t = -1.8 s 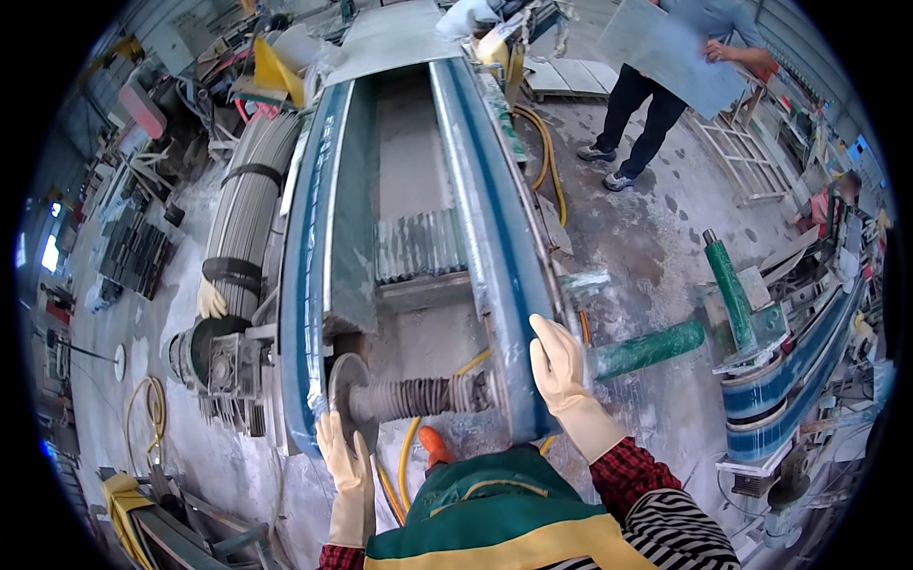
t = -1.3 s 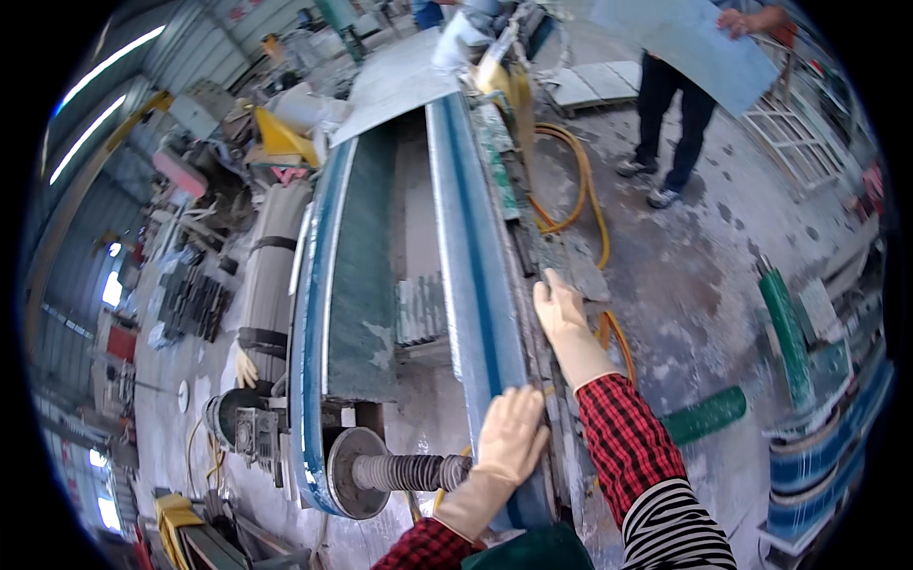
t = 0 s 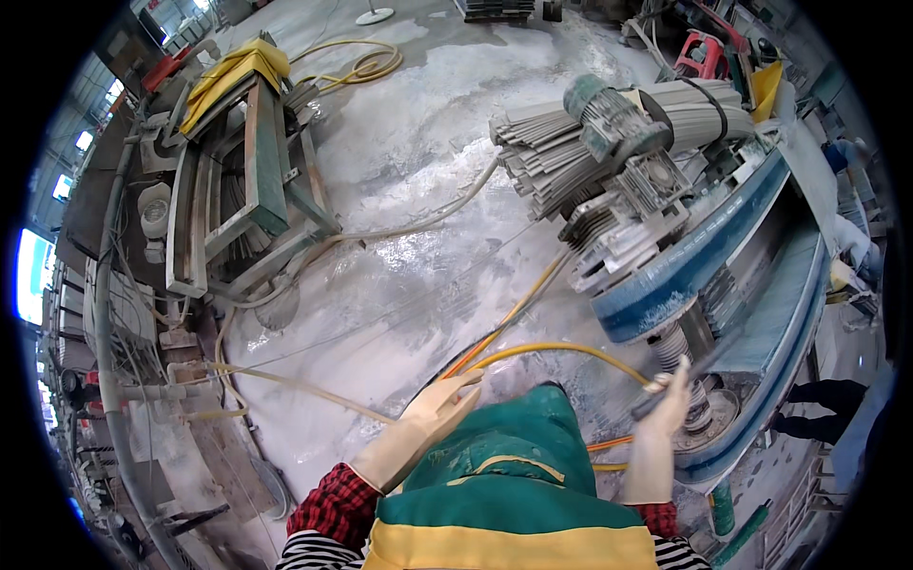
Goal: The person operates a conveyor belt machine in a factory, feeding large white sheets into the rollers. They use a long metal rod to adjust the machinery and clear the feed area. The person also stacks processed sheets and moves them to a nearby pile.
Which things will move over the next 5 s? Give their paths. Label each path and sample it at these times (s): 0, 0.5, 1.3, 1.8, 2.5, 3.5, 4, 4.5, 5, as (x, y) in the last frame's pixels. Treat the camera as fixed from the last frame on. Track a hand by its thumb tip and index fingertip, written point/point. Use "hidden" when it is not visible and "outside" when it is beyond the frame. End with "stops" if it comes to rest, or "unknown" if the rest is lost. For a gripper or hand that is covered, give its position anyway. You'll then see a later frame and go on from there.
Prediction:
dark metal pipe: (656, 398) (448, 194) (423, 78) (449, 22) outside (709, 33) (726, 38) (732, 43) (732, 34)
left hand: (481, 393)/(483, 375) (423, 261)/(435, 251) (378, 74)/(387, 81) (439, 13)/(447, 21) outside (673, 20)/(684, 26) (722, 45)/(731, 54) (745, 46)/(747, 57) (747, 49)/(746, 51)
right hand: (683, 363)/(674, 365) (424, 217)/(421, 220) (452, 91)/(444, 97) (476, 45)/(468, 47) (570, 7)/(561, 8) (716, 44)/(717, 51) (719, 41)/(718, 49) (723, 43)/(723, 52) (718, 38)/(720, 41)

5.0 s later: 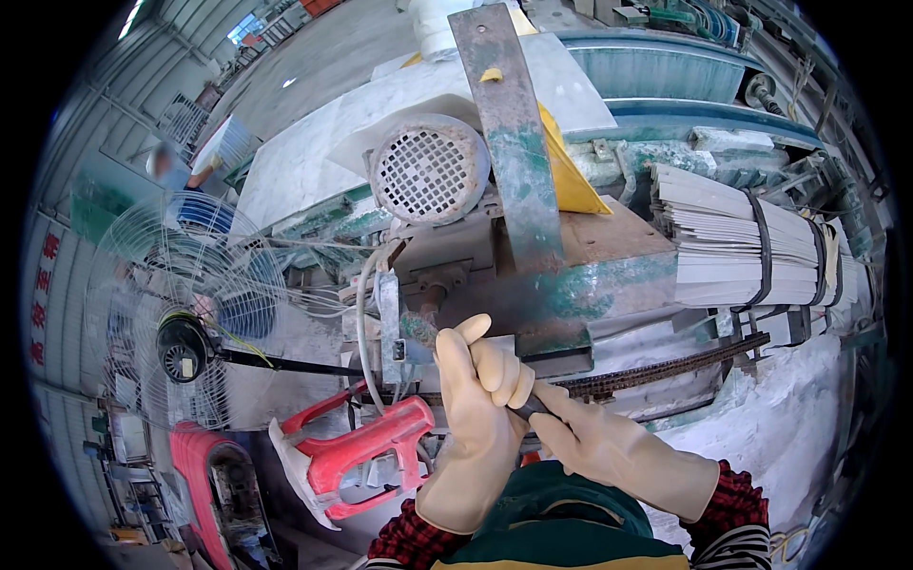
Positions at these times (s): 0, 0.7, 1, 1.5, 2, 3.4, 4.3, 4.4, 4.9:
dark metal pipe: (522, 403) (512, 421) (510, 419) (532, 405) (541, 398) (531, 379) (532, 376) (536, 373) (544, 372)
rusty green crank handle: (419, 329) (417, 331) (414, 331) (417, 333) (417, 332) (417, 328) (401, 332) (404, 327) (431, 330)
left hand: (435, 332)/(480, 317) (432, 333)/(478, 325) (427, 330)/(474, 319) (443, 329)/(480, 313) (439, 335)/(477, 303) (405, 316)/(448, 304) (416, 315)/(446, 346) (415, 312)/(444, 345) (426, 327)/(464, 293)
right hand: (552, 430)/(546, 417) (513, 454)/(507, 434) (517, 454)/(510, 433) (545, 446)/(540, 419) (578, 444)/(556, 417) (568, 413)/(549, 387) (583, 419)/(581, 402) (580, 408)/(576, 400) (576, 413)/(570, 400)

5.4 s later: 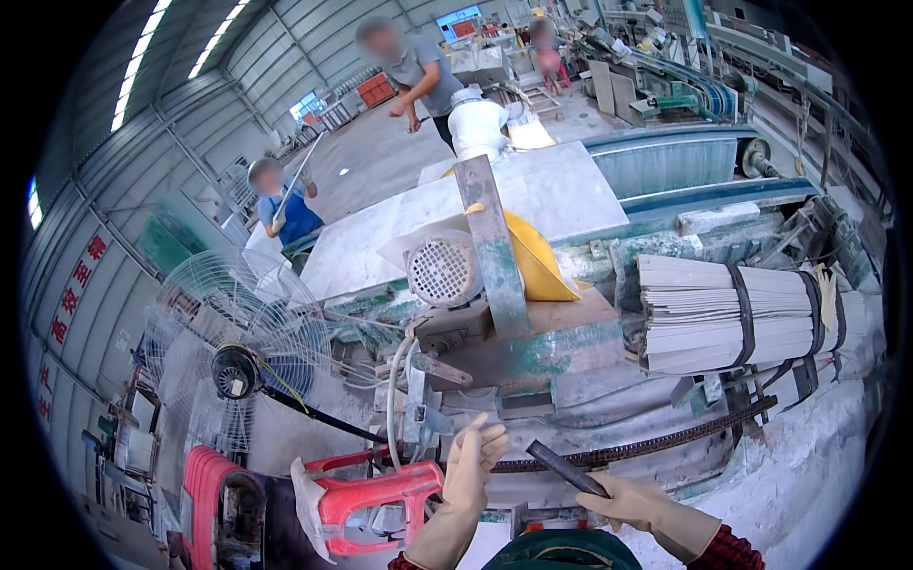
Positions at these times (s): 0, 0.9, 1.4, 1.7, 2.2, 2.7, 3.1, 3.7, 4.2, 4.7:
dark metal pipe: (571, 473) (524, 421) (511, 406) (548, 400) (475, 440) (353, 359) (388, 264) (538, 352) (545, 412) (531, 434)
rusty green crank handle: (442, 370) (442, 370) (442, 370) (448, 366) (443, 365) (468, 349) (443, 358) (423, 360) (430, 367) (430, 373)
left hand: (468, 426)/(477, 414) (449, 405)/(465, 391) (437, 427)/(454, 416) (415, 444)/(431, 432) (430, 452)/(449, 446) (282, 361)/(306, 338) (328, 163)/(369, 164) (641, 347)/(630, 324) (623, 428)/(622, 432) (599, 472)/(597, 471)
right hand: (576, 498)/(576, 485) (531, 452)/(535, 434) (524, 434)/(539, 422) (556, 425)/(571, 420) (458, 456)/(471, 453) (328, 350)/(329, 353) (575, 337)/(581, 315) (600, 310)/(605, 296) (605, 308)/(608, 297) (610, 305)/(608, 299)

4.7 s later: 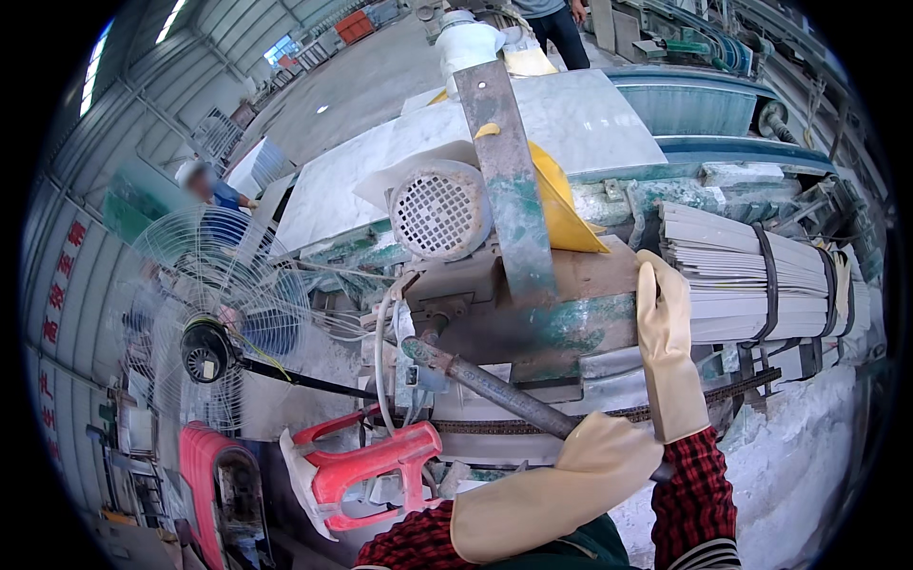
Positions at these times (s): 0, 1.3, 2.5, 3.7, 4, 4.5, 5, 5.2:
dark metal pipe: (549, 420) (538, 418) (535, 405) (546, 397) (551, 402) (550, 394) (557, 391) (561, 393)
rusty green crank handle: (427, 355) (433, 338) (430, 322) (443, 317) (445, 316) (448, 315) (457, 313) (460, 313)
left hand: (627, 467)/(624, 466) (589, 475)/(592, 475) (549, 468)/(561, 450) (467, 402)/(473, 379) (470, 336)/(474, 303) (453, 413)/(464, 396) (481, 443)/(492, 420) (495, 448)/(507, 424)
right hand: (645, 265)/(641, 256) (639, 259)/(635, 255) (607, 463)/(592, 442) (619, 447)/(602, 431) (622, 444)/(605, 429) (620, 446)/(604, 432) (630, 438)/(611, 432) (630, 440)/(612, 431)

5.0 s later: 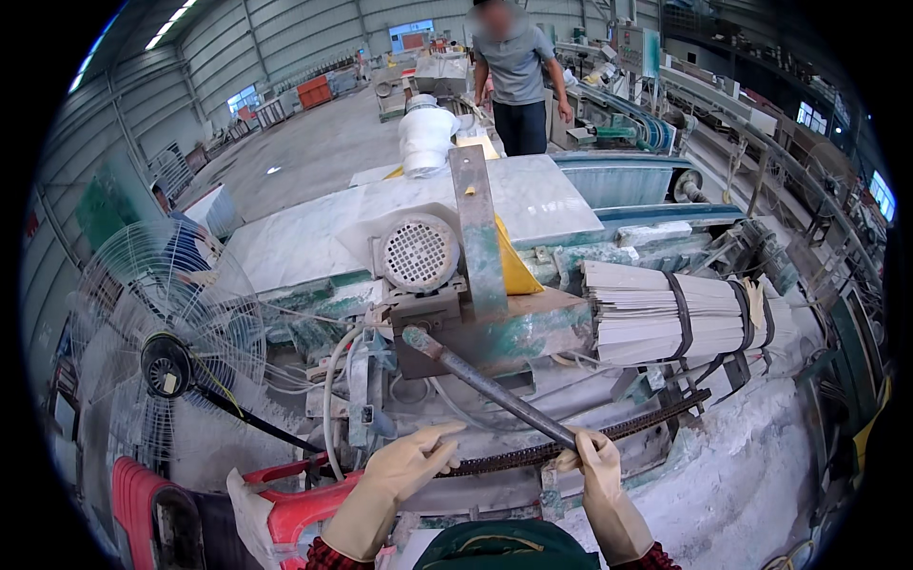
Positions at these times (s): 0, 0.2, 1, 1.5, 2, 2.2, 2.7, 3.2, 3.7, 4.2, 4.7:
dark metal pipe: (511, 402) (515, 403) (512, 402) (513, 403) (506, 413) (504, 417) (496, 420) (488, 438) (482, 442) (484, 437) (492, 412)
rusty green crank handle: (422, 342) (424, 341) (419, 341) (416, 344) (409, 357) (408, 365) (398, 366) (384, 375) (378, 372) (380, 372) (398, 351)
left hand: (453, 445)/(458, 429) (466, 448)/(471, 432) (470, 440)/(475, 425) (490, 436)/(505, 402) (538, 395)/(554, 361) (539, 390)/(552, 362) (536, 392)/(552, 363) (530, 401)/(548, 370) (523, 402)/(540, 372) (525, 400)/(542, 371) (515, 402)/(522, 358)
right hand: (580, 430)/(562, 432) (581, 432)/(563, 431) (588, 421)/(570, 430) (593, 416)/(570, 426) (591, 421)/(561, 432) (592, 423)/(563, 437) (584, 427)/(556, 439) (560, 457)/(543, 450) (550, 461)/(528, 453) (554, 452)/(531, 447) (564, 429)/(539, 430)

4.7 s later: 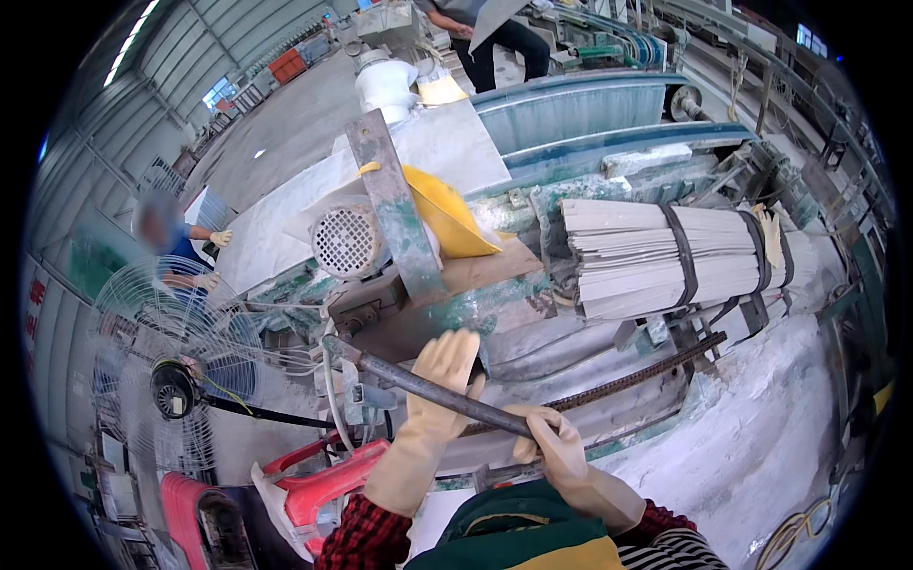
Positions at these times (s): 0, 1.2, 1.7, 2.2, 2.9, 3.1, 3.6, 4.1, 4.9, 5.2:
dark metal pipe: (449, 399) (452, 415) (459, 394) (465, 395) (459, 394) (459, 394) (457, 397) (464, 396) (464, 394) (467, 389)
rusty green crank handle: (342, 349) (337, 369) (342, 345) (350, 341) (347, 343) (347, 344) (344, 347) (349, 346) (357, 346) (359, 342)
left hand: (475, 385)/(472, 341) (460, 411)/(467, 391) (464, 383)/(477, 366) (469, 403)/(481, 375) (440, 391)/(448, 367) (439, 392)/(447, 367) (438, 393)/(445, 368) (446, 383)/(466, 367) (457, 391)/(475, 373) (460, 415)/(462, 385)
right hand: (529, 414)/(505, 413) (584, 351)/(571, 340) (528, 434)/(528, 397) (519, 434)/(516, 403) (514, 435)/(512, 403) (514, 436)/(511, 402) (512, 436)/(509, 402) (525, 430)/(518, 408) (540, 419)/(523, 412) (544, 409)/(524, 408)

